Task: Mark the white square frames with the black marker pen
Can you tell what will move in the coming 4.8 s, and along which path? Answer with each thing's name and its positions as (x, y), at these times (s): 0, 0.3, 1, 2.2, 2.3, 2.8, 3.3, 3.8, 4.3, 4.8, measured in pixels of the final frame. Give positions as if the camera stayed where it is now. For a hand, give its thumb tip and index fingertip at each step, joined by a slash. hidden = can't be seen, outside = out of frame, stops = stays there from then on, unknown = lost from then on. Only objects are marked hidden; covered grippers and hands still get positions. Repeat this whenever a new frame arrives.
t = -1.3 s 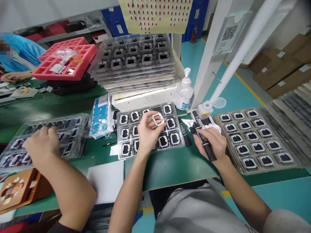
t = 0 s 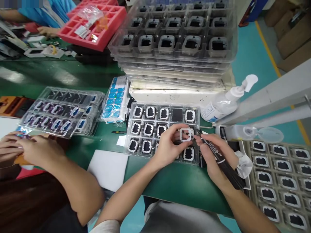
white square frame: (186, 135) (189, 138) (190, 142) (191, 150) (191, 150) (192, 150) (194, 148) stops
left hand: (194, 142)/(189, 128) (195, 146)/(193, 126) (197, 150)/(196, 133) (196, 148)/(194, 139) (197, 151)/(194, 141) (198, 152)/(191, 145) (199, 152)/(196, 147) (197, 150)/(199, 147) (196, 149)/(199, 148) (193, 146)/(198, 145)
right hand: (202, 144)/(202, 135) (200, 142)/(207, 131) (197, 141)/(205, 130) (196, 145)/(206, 135) (195, 146)/(205, 136) (196, 147)/(204, 136) (198, 145)/(207, 135) stops

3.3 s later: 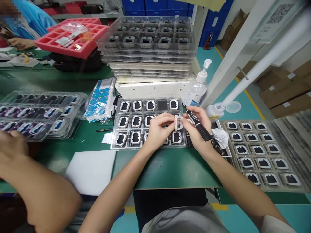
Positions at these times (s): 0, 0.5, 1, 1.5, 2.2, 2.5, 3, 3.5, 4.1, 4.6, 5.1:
black marker pen: (198, 125) (199, 125) (199, 125) (199, 125) (198, 126) (198, 127) (199, 126) (200, 128) (198, 132) (194, 136) (192, 133)
left hand: (183, 124)/(181, 122) (181, 122)/(182, 121) (180, 123)/(183, 123) (178, 121)/(181, 120) (181, 125)/(182, 124) (177, 123)/(180, 122) (183, 124)/(183, 119) (180, 122)/(182, 119) (178, 119)/(182, 119) stops
right hand: (182, 119)/(187, 109) (183, 118)/(188, 109) (184, 117)/(189, 108) (183, 117)/(188, 109) (183, 117)/(188, 110) (183, 117)/(188, 109) (184, 117)/(190, 108) (181, 119)/(190, 106) (180, 123)/(191, 108) stops

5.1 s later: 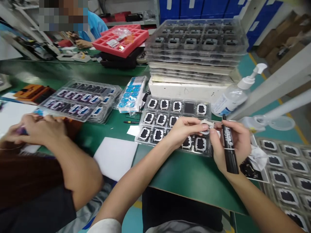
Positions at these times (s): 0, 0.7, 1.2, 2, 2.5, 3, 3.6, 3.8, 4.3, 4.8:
black marker pen: (229, 145) (232, 145) (231, 145) (229, 144) (230, 144) (230, 144) (229, 144) (225, 143) (217, 140) (222, 143)
left hand: (213, 127)/(208, 127) (213, 127)/(209, 126) (212, 126)/(209, 127) (210, 126)/(209, 127) (211, 125)/(209, 126) (211, 125)/(208, 124) (213, 127)/(208, 127) (214, 130)/(207, 127) (212, 132)/(203, 127) (219, 134)/(207, 130)
right hand: (210, 131)/(224, 121) (213, 130)/(225, 121) (213, 129)/(225, 120) (212, 130)/(223, 120) (212, 129)/(224, 120) (212, 128)/(223, 119) (216, 128)/(222, 120) (216, 128)/(221, 120) (209, 131)/(214, 121) (213, 130)/(216, 121)

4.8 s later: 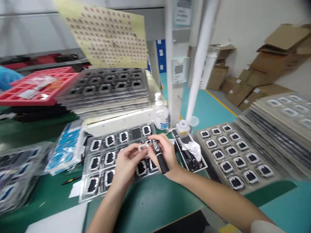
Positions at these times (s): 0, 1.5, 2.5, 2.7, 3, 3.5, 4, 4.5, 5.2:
black marker pen: (159, 155) (163, 148) (167, 160) (168, 161) (165, 163) (162, 162) (160, 148) (161, 145) (164, 165)
left hand: (151, 150)/(146, 149) (150, 155)/(145, 142) (148, 158)/(146, 146) (149, 158)/(147, 147) (148, 159)/(148, 149) (148, 156)/(143, 146) (146, 155)/(139, 145) (147, 158)/(141, 147) (148, 158)/(146, 148)
right hand: (150, 148)/(147, 139) (146, 144)/(149, 135) (150, 155)/(154, 152) (151, 155)/(155, 153) (151, 157)/(154, 156) (149, 160)/(147, 153) (153, 149)/(154, 147) (153, 142)/(159, 145) (151, 160)/(150, 158)

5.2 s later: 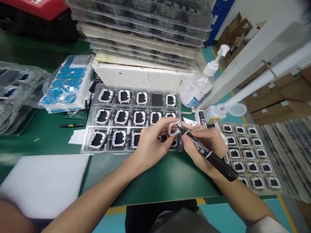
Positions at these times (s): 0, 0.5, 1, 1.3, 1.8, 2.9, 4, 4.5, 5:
black marker pen: (208, 153) (205, 152) (205, 152) (205, 150) (205, 148) (204, 147) (212, 150) (213, 149) (211, 147)
left hand: (175, 135)/(179, 123) (175, 136)/(179, 124) (174, 135)/(179, 124) (174, 135)/(178, 124) (174, 135)/(178, 125) (175, 137)/(178, 126) (181, 139)/(177, 121) (177, 133)/(174, 117) (177, 133)/(177, 119)
right hand: (183, 139)/(191, 138) (182, 136)/(188, 139) (182, 136)/(188, 139) (182, 136)/(188, 138) (183, 134)/(189, 138) (183, 133)/(189, 139) (184, 137)/(192, 130) (189, 141)/(191, 127) (184, 138)/(192, 131)

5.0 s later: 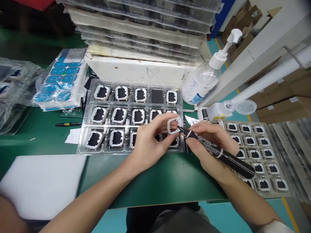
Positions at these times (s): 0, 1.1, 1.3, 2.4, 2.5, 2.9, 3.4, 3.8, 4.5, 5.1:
black marker pen: (218, 152) (208, 154) (208, 154) (210, 152) (210, 152) (212, 154) (214, 158) (212, 158) (216, 149) (215, 149)
left hand: (178, 134)/(179, 118) (174, 133)/(179, 121) (174, 133)/(180, 121) (172, 134)/(179, 123) (173, 134)/(179, 123) (177, 135)/(180, 122) (182, 140)/(178, 119) (181, 143)/(178, 120) (178, 137)/(181, 123) (178, 136)/(182, 124)
right hand: (187, 140)/(195, 132) (181, 140)/(186, 135) (181, 139)/(186, 135) (183, 139)/(186, 135) (184, 139)/(187, 135) (185, 141)/(188, 137) (184, 143)/(190, 138) (183, 144)/(188, 139) (187, 135)/(192, 135) (187, 135)/(192, 135)

